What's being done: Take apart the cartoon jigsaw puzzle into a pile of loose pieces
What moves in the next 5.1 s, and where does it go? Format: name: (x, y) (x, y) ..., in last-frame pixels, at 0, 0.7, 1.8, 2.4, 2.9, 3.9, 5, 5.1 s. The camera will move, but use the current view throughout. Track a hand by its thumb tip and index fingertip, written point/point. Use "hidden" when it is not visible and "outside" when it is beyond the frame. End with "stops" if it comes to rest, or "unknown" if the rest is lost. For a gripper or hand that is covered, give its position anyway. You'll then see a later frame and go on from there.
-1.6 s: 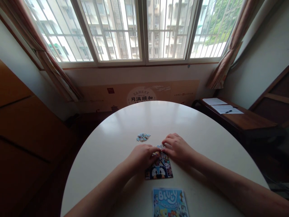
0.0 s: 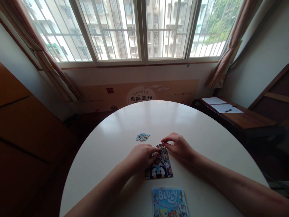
small jigsaw piece: hidden hidden (158, 145) (156, 145) (156, 146) (139, 134) (141, 137) (141, 137)
left hand: (157, 156)/(162, 151) (157, 157)/(162, 151) (156, 157)/(161, 152) (154, 145)/(155, 147) (154, 146)/(155, 149) (137, 135)/(137, 137) (139, 137)/(140, 137) (139, 136)/(140, 137)

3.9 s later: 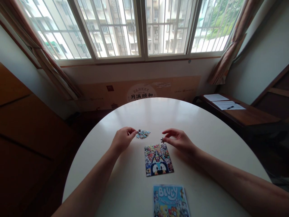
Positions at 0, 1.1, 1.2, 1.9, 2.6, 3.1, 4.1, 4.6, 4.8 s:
small jigsaw piece: (163, 140) (162, 141) (162, 141) (162, 141) (160, 143) (149, 133) hidden hidden hidden
left hand: (137, 132)/(137, 134) (139, 134)/(140, 134) (138, 134)/(140, 134) (136, 134)/(138, 134) (158, 146)/(159, 142) (147, 136)/(147, 134) (139, 133)/(142, 129) (145, 148)/(147, 147) (146, 149)/(147, 150)
right hand: (164, 140)/(162, 135) (163, 140)/(162, 136) (163, 140)/(162, 137) (163, 141)/(162, 137) (161, 143)/(159, 136) (163, 140)/(161, 135) (165, 139)/(162, 137) (166, 141)/(161, 140) (163, 148)/(158, 148)

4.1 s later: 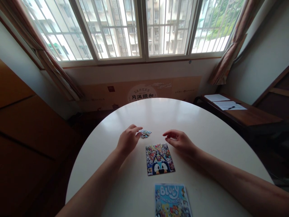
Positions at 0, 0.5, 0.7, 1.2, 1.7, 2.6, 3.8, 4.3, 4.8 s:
small jigsaw piece: hidden hidden hidden (148, 148) (149, 147) (137, 135) hidden hidden hidden
left hand: (140, 132)/(143, 129) (146, 147)/(148, 147) (147, 148)/(148, 149) (147, 148)/(147, 149) (146, 147)/(147, 148) (136, 135)/(137, 136) (151, 148)/(152, 147) stops
right hand: (166, 139)/(163, 137) (167, 140)/(162, 140) (164, 147)/(159, 147) (160, 161)/(151, 156) (160, 162)/(151, 157) (160, 162)/(151, 157) (163, 159)/(156, 158) (162, 159)/(156, 158) (161, 161)/(155, 159)

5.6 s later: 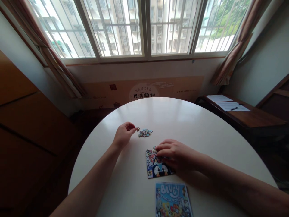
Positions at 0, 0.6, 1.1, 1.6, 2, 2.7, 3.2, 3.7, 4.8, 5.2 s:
cartoon jigsaw puzzle: (159, 162) (159, 161) (157, 161) (158, 161) (157, 161) (156, 161) (156, 161) (154, 160) stops
small jigsaw piece: hidden hidden hidden (154, 147) (154, 147) (141, 131) (141, 132) hidden hidden hidden
left hand: (138, 128)/(135, 129) (138, 130)/(138, 130) (152, 146)/(153, 145) (153, 148)/(153, 148) (151, 148)/(153, 148) (139, 132)/(139, 133) (138, 132)/(139, 133) (143, 133)/(144, 134) (154, 144)/(155, 144) (154, 143)/(156, 144)
right hand: (162, 161)/(156, 158) (162, 162)/(155, 158) (163, 165)/(156, 157) (164, 164)/(156, 157) (164, 164)/(156, 157) (164, 165)/(156, 157) (163, 164)/(156, 157) (163, 167)/(154, 155) (163, 164)/(156, 155) (163, 164)/(156, 155)

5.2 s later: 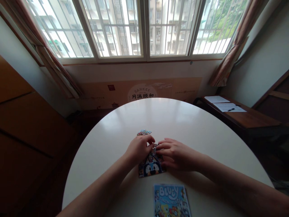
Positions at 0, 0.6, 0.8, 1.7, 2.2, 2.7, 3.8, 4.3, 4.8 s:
cartoon jigsaw puzzle: (151, 161) (151, 162) (152, 162) (150, 162) (150, 162) (150, 162) (151, 164) (165, 158) (165, 158)
small jigsaw piece: (154, 145) (139, 133) (139, 134) hidden hidden hidden hidden hidden hidden
small jigsaw piece: hidden hidden hidden hidden (155, 147) (155, 147) (138, 132) (138, 134) hidden
left hand: (153, 145)/(155, 145) (139, 133)/(138, 133) (138, 133)/(138, 133) (152, 146)/(154, 145) (153, 147)/(155, 146) (154, 148)/(155, 147) (136, 132)/(136, 133) (138, 133)/(137, 134) (152, 149)/(153, 147)
right hand: (162, 166)/(155, 156) (163, 166)/(155, 156) (163, 166)/(155, 156) (161, 165)/(155, 157) (160, 164)/(157, 159) (160, 165)/(156, 160) (163, 166)/(159, 164) (170, 159)/(169, 158) (164, 160)/(158, 153)

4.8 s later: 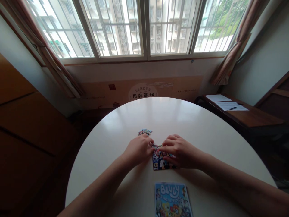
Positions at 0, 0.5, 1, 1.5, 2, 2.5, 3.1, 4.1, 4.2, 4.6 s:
small jigsaw piece: hidden hidden (154, 147) (155, 146) (154, 145) (139, 132) (134, 130) (137, 133) stops
left hand: (153, 148)/(154, 146) (153, 148)/(154, 146) (153, 149)/(153, 146) (153, 148)/(156, 145) (152, 146)/(155, 145) (138, 132)/(138, 131) (133, 131)/(133, 130) (136, 132)/(138, 132) (143, 136)/(144, 136) (152, 148)/(154, 148)

